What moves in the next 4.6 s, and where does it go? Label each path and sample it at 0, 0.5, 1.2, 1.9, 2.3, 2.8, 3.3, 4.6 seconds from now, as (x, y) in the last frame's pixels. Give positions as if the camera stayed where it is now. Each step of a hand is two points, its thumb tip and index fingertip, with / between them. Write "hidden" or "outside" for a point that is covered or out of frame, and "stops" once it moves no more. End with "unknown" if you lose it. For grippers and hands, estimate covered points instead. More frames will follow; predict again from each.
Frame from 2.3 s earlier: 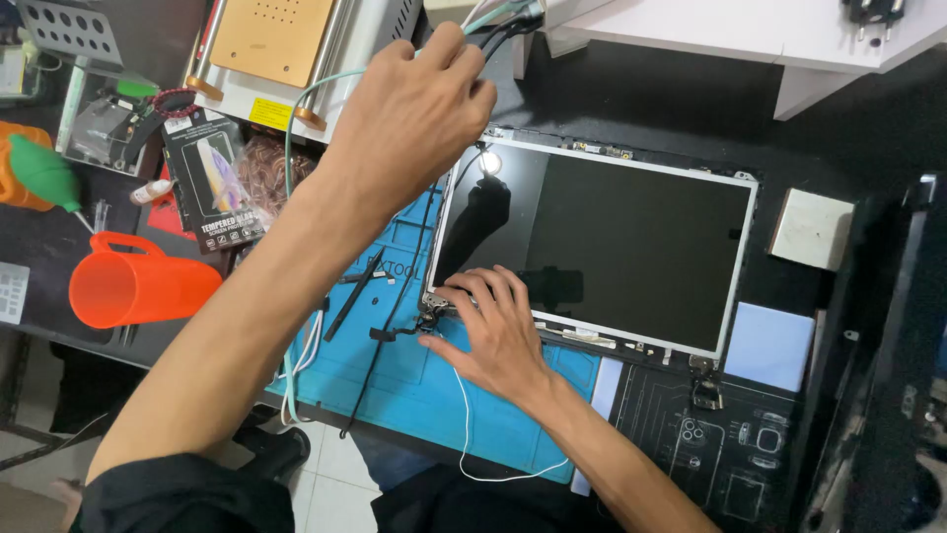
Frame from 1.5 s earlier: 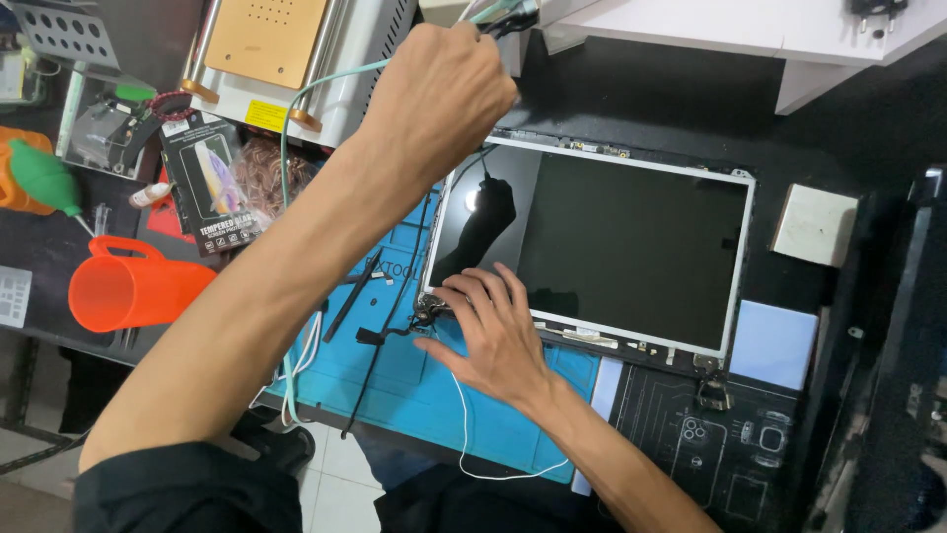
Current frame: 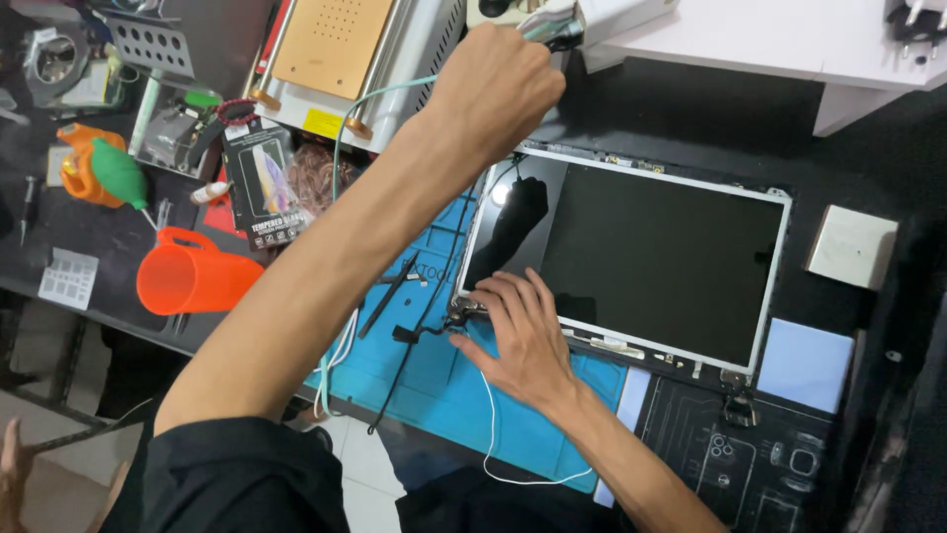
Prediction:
black-handled screwdriver: hidden (513, 141) (515, 136) (512, 124) (510, 123) (512, 122) (513, 121) (504, 121)
left hand: (521, 92)/(511, 105) (503, 82)/(497, 90) (495, 86)/(498, 84) (490, 79)/(498, 72) (486, 81)/(495, 77) (500, 89)/(502, 90) (488, 87)/(503, 76) (481, 92)/(485, 82)
right hand: (456, 341)/(475, 296) (464, 333)/(477, 269) (465, 332)/(474, 269) (465, 333)/(474, 267) (468, 332)/(476, 268) (468, 332)/(476, 267) (471, 328)/(476, 270) (481, 325)/(478, 277)

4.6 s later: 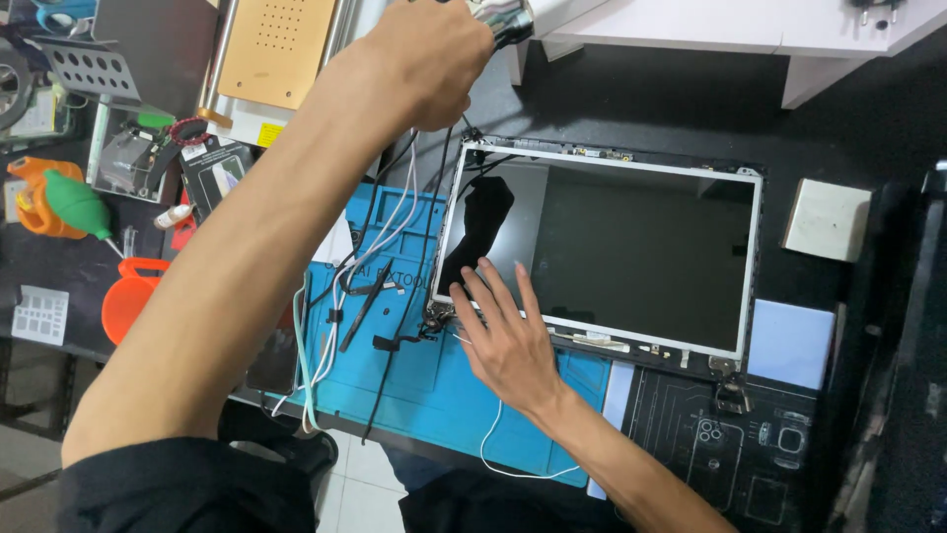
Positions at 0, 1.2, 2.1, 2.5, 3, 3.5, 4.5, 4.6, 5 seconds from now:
black-handled screwdriver: (468, 123) hidden hidden hidden hidden hidden (395, 367) (399, 367) (351, 349)
left hand: (440, 95)/(443, 84) (458, 99)/(459, 101) (443, 99)/(447, 99) (446, 113)/(438, 119) (444, 127)/(445, 124) (414, 145)/(401, 144) (390, 375)/(385, 364) (394, 378)/(391, 365) (355, 362)/(348, 356)
right hand: (465, 336)/(456, 288) (465, 333)/(461, 288) (455, 341)/(464, 288) (452, 341)/(463, 289) (442, 355)/(466, 293) (457, 333)/(470, 287) (490, 309)/(484, 304) (478, 324)/(473, 316) (468, 338)/(462, 303)

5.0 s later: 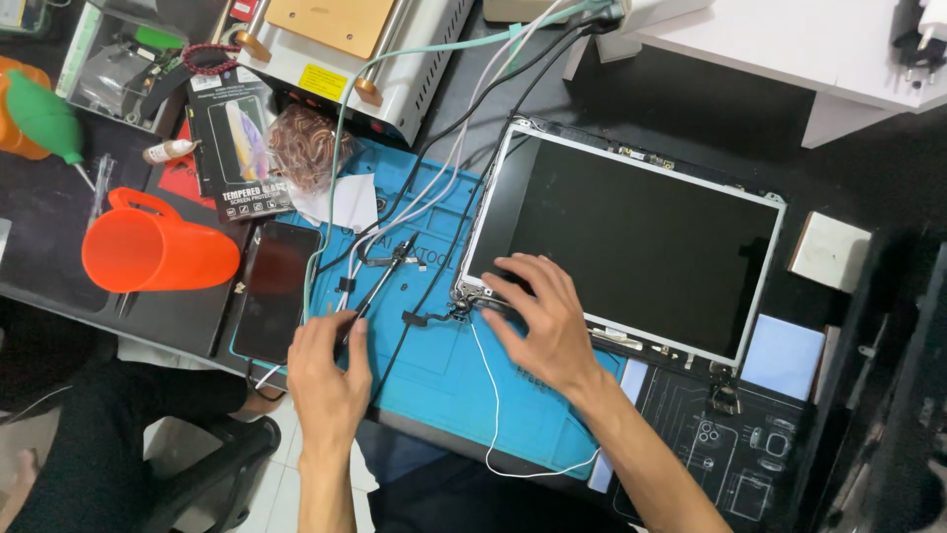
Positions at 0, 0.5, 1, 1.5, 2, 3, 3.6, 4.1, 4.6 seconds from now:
black-handled screwdriver: (361, 309) (372, 314) (403, 331) (400, 336) (422, 325) (363, 331) stops
black display cable with connector: (429, 317) (429, 317) (429, 317) (429, 317) (429, 317) (454, 312) (458, 312) (453, 316) (453, 333)
left hand: (363, 324)/(355, 316) (377, 323)/(365, 319) (378, 349)/(386, 325) (382, 352)/(377, 332) (409, 343)/(406, 331) (448, 320)/(446, 296) (455, 319)/(454, 298) (449, 321)/(443, 296) (450, 341)/(447, 330)
right hand: (488, 315)/(489, 278) (486, 318)/(489, 300) (492, 317)/(496, 295) (489, 324)/(495, 299) (504, 310)/(504, 298) (485, 317)/(484, 297) (483, 319)/(484, 302) (502, 324)/(484, 316) (496, 324)/(495, 322)

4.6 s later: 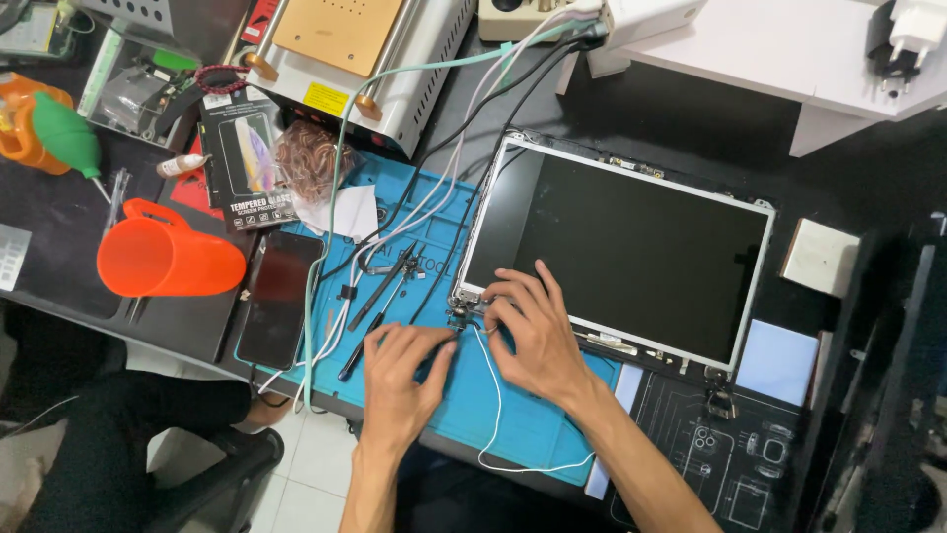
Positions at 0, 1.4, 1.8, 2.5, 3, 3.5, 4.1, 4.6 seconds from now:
metal hinge with long thin bracket: (476, 225) (541, 242) (558, 245) (609, 247) (617, 204) (625, 204) (586, 233) (619, 263)
thin white wire: (482, 452) (482, 452) (482, 452) (517, 422) (485, 441) (501, 475) stops
black display cable with connector: (453, 333) (482, 400) (457, 380) stops
left hand: (450, 346)/(447, 335) (475, 366)/(467, 326) (480, 390)/(479, 357) (522, 422)/(532, 416) (493, 445)/(497, 446) (475, 426)/(459, 395) (553, 364)/(541, 362) (550, 378)/(542, 369)
right hand: (496, 330)/(495, 327) (511, 311)/(494, 290) (523, 309)/(515, 306) (531, 297)/(526, 299) (576, 271)/(568, 271) (599, 263)/(581, 264) (569, 286)/(554, 280) (644, 243)/(623, 237)

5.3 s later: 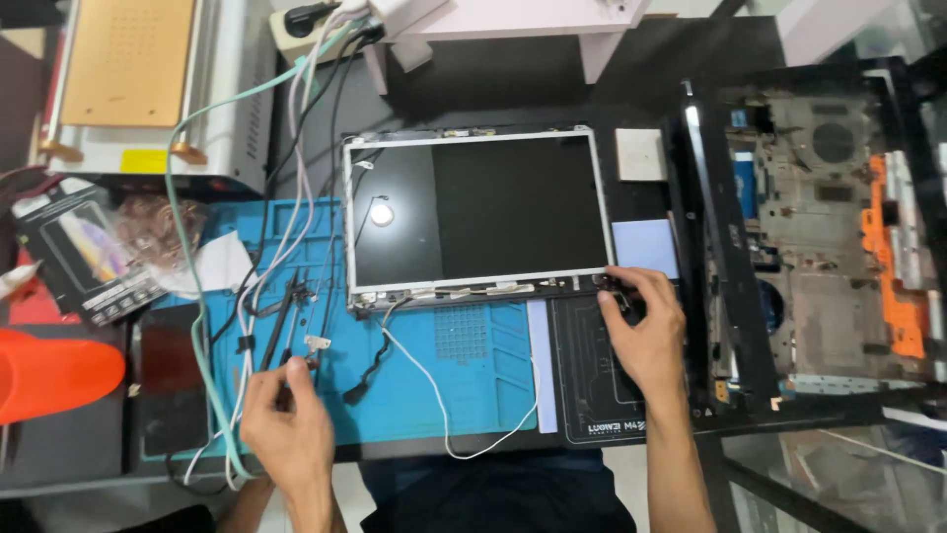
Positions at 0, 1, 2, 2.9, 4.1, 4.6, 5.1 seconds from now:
black-handled screwdriver: (286, 355) (282, 368) (505, 297) (584, 276) hidden hidden hidden
left hand: (295, 365)/(301, 368) (288, 369)/(270, 372) (488, 310)/(480, 297) (547, 293)/(559, 281) (603, 311)/(605, 320) (619, 308)/(627, 297) (625, 293)/(635, 274)
right hand: (605, 294)/(613, 268) (598, 303)/(605, 290) (594, 308)/(612, 289) (596, 307)/(612, 285) (589, 319)/(611, 305) (587, 311)/(611, 291) (582, 314)/(608, 290)

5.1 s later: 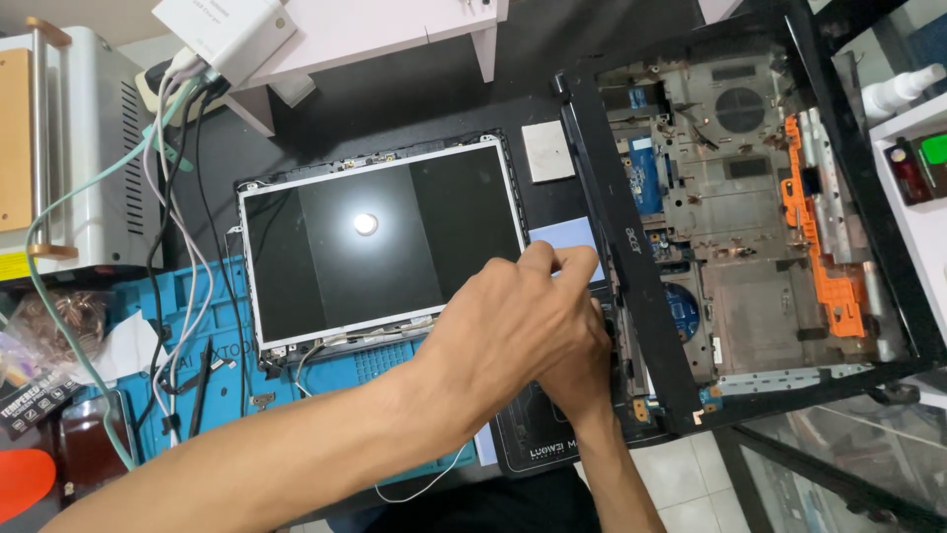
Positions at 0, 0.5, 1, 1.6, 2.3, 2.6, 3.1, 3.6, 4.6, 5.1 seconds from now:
black-handled screwdriver: hidden hidden hidden hidden hidden hidden hidden (521, 317) (530, 309) (573, 334)
left hand: (516, 316)/(525, 293) (515, 307)/(506, 306) (483, 291)/(485, 275) (485, 308)/(490, 288) (480, 311)/(494, 281) (483, 310)/(493, 289) (469, 313)/(474, 298) (466, 321)/(469, 300) (477, 299)/(483, 282) (529, 314)/(542, 294)
right hand: (510, 327)/(535, 296) (524, 325)/(546, 299) (527, 324)/(543, 297) (535, 316)/(543, 305) (537, 314)/(544, 305) (536, 316)/(542, 301) (526, 330)/(535, 296) (517, 332)/(524, 311) (519, 324)/(552, 279) (530, 320)/(552, 289)

